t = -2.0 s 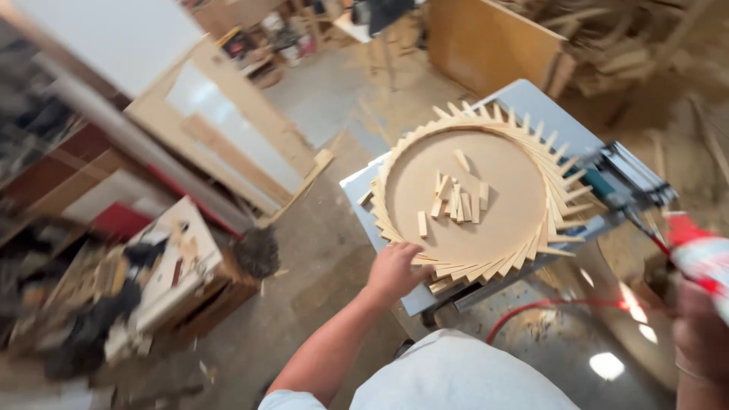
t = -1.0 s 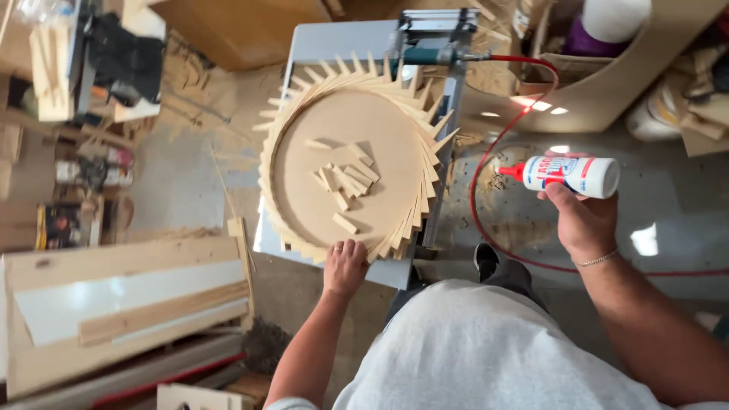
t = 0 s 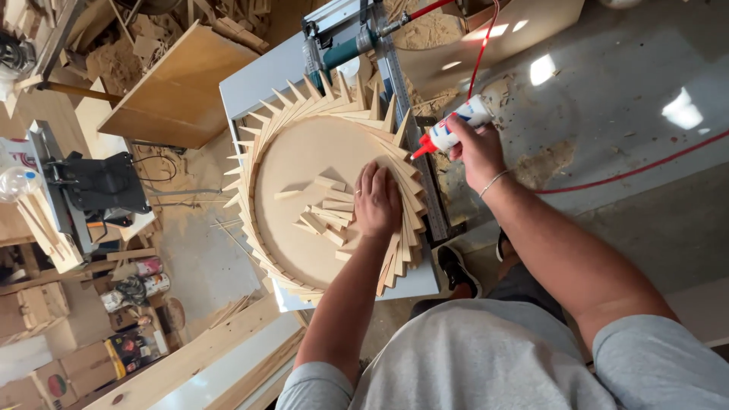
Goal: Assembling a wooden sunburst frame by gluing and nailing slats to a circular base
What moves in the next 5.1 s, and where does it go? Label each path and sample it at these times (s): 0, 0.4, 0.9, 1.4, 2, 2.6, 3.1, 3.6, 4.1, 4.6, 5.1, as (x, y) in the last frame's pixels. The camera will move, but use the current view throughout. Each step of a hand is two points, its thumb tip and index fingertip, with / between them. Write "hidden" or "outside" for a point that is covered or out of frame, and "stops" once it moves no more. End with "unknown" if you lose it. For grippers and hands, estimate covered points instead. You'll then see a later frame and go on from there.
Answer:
white glue bottle with red nozzle: (456, 126) (445, 127) (440, 125) (440, 126) (437, 124) (468, 141) (455, 156) (434, 188) (472, 175) (459, 190) (435, 230)
right hand: (450, 116)/(458, 123) (438, 118)/(446, 123) (433, 118)/(439, 126) (434, 118)/(439, 125) (430, 117)/(435, 123) (468, 127)/(463, 139) (454, 147)/(453, 153) (423, 199)/(433, 168) (474, 165)/(466, 170) (446, 195)/(457, 179) (430, 234)/(434, 219)

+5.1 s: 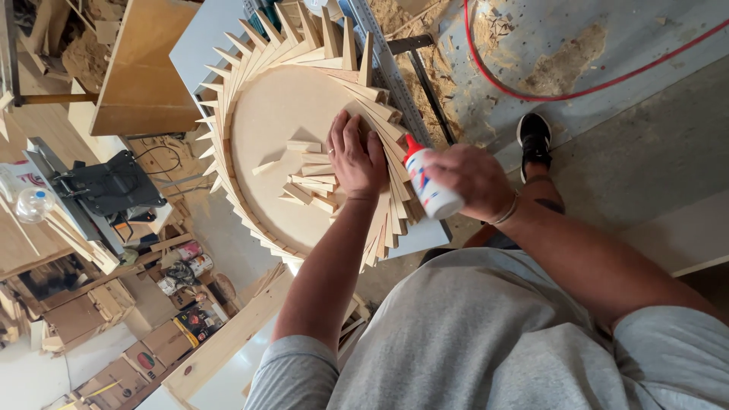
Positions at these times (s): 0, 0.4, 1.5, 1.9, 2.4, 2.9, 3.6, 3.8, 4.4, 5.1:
white glue bottle with red nozzle: (431, 181) (491, 127) (441, 204) (485, 161) (445, 219) (481, 194) (448, 235) (430, 252) (473, 187) (510, 177)
round wooden sunburst frame: (304, 146) (304, 146) (304, 146) (304, 146) (304, 146) (304, 146) (304, 146) (304, 146) (304, 146) (324, 161)
left hand: (373, 133)/(358, 118) (374, 130)/(360, 115) (376, 130)/(361, 116) (378, 128)/(364, 114) (375, 130)/(362, 115) (377, 129)/(365, 113) (376, 129)/(363, 113) (377, 129)/(364, 113) (393, 260)/(365, 239) (417, 251)/(393, 237)
right hand: (428, 185)/(426, 169) (495, 121)/(485, 121) (436, 208)/(440, 196) (486, 166)/(488, 152) (439, 231)/(446, 206) (474, 202)/(483, 180) (440, 253)/(447, 222) (435, 249)/(422, 248) (465, 196)/(475, 183) (510, 176)/(499, 176)

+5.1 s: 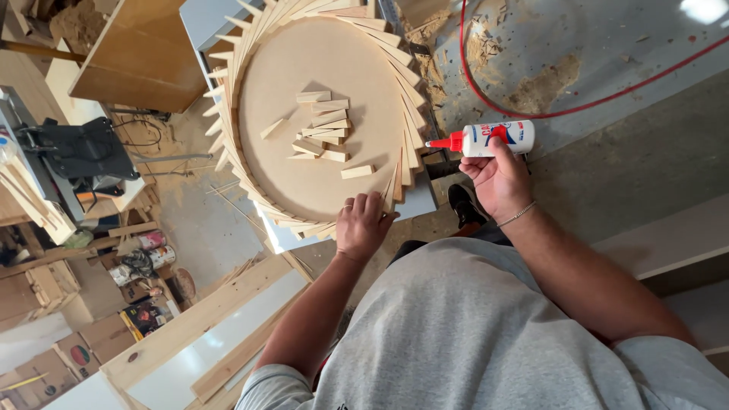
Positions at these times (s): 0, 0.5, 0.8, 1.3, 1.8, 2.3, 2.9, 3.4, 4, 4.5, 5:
white glue bottle with red nozzle: (493, 139) (481, 140) (468, 157) (472, 157) (479, 141) (488, 142) (492, 147) (472, 163) (443, 201) (438, 210) (410, 226)
left hand: (399, 214)/(377, 199) (407, 205)/(382, 194) (406, 205)/(382, 194) (404, 204)/(382, 193) (404, 204)/(382, 191) (404, 203)/(382, 191) (404, 203)/(382, 193) (401, 202)/(382, 194) (404, 203)/(381, 193) (402, 207)/(383, 189) (401, 218)/(423, 206)
right hand: (494, 136)/(483, 140) (479, 139)/(477, 137) (447, 168)/(471, 138) (453, 166)/(477, 142) (475, 142)/(480, 138) (480, 140)/(480, 142) (489, 149)/(487, 145) (453, 168)/(472, 155) (444, 216)/(433, 198) (437, 221)/(423, 209) (417, 244)/(402, 238)

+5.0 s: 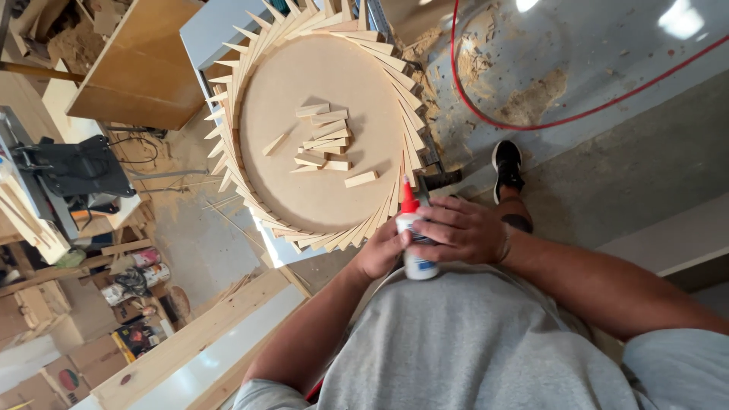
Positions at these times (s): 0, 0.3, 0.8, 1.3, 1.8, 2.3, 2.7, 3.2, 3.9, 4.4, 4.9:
white glue bottle with red nozzle: (416, 239) (383, 227) (329, 210) (338, 211) stops
left hand: (407, 231)/(427, 219) (404, 229)/(392, 210) (354, 199)/(322, 196) (366, 207)/(330, 206) (372, 209)/(334, 214) (373, 208)/(341, 212) stops
right hand: (424, 256)/(409, 251) (428, 219)/(422, 206) (449, 190)/(428, 175) (454, 172)/(432, 171) (471, 166)/(444, 159) (477, 140)/(439, 145) (479, 131)/(445, 128) (479, 130)/(450, 123) (484, 133)/(458, 119) (466, 105)/(437, 106) (469, 99)/(449, 90)

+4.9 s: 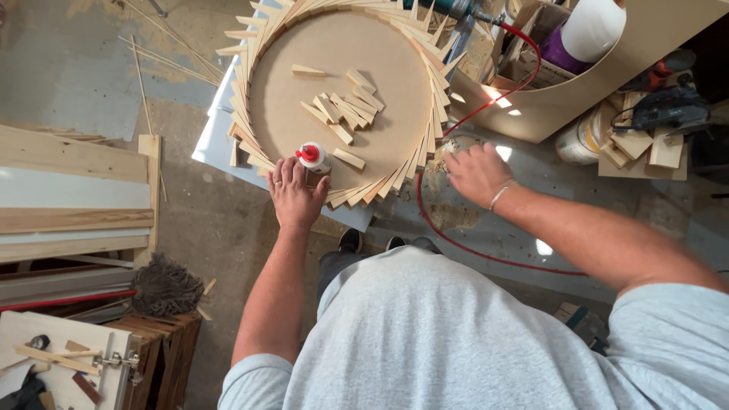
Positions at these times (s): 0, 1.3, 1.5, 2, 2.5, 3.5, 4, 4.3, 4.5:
left hand: (329, 183)/(304, 164) (327, 184)/(302, 169) (327, 183)/(302, 168) (326, 184)/(301, 166) (327, 184)/(302, 167) (330, 185)/(305, 166) (360, 192)/(329, 187) (368, 193)/(334, 187) (369, 193)/(335, 189)
right hand: (452, 175)/(447, 159) (457, 152)/(453, 146) (456, 149)/(449, 134) (441, 170)/(439, 146) (451, 156)/(443, 143) (466, 161)/(455, 146) (466, 133)/(451, 131) (479, 127)/(452, 125) (469, 118)/(459, 123)

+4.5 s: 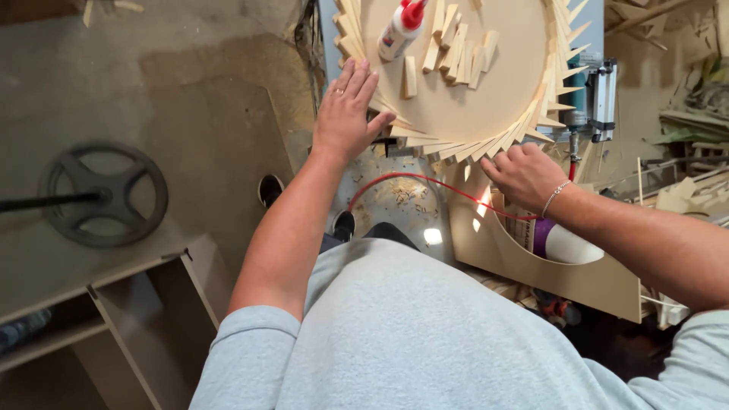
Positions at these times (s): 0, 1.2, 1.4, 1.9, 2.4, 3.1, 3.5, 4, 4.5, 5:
left hand: (396, 111)/(377, 72) (398, 112)/(376, 69) (399, 113)/(376, 70) (398, 113)/(376, 71) (399, 113)/(376, 70) (400, 114)/(377, 70) (400, 116)/(376, 72) (397, 118)/(376, 74) (395, 120)/(375, 77) (392, 134)/(371, 80)
right hand: (507, 174)/(496, 168) (493, 194)/(497, 185) (490, 184)/(486, 164) (515, 179)/(508, 166) (505, 183)/(502, 158) (522, 161)/(500, 147) (520, 168)/(511, 150) (506, 193)/(510, 159) (517, 179)/(532, 160) (487, 172)/(521, 162)

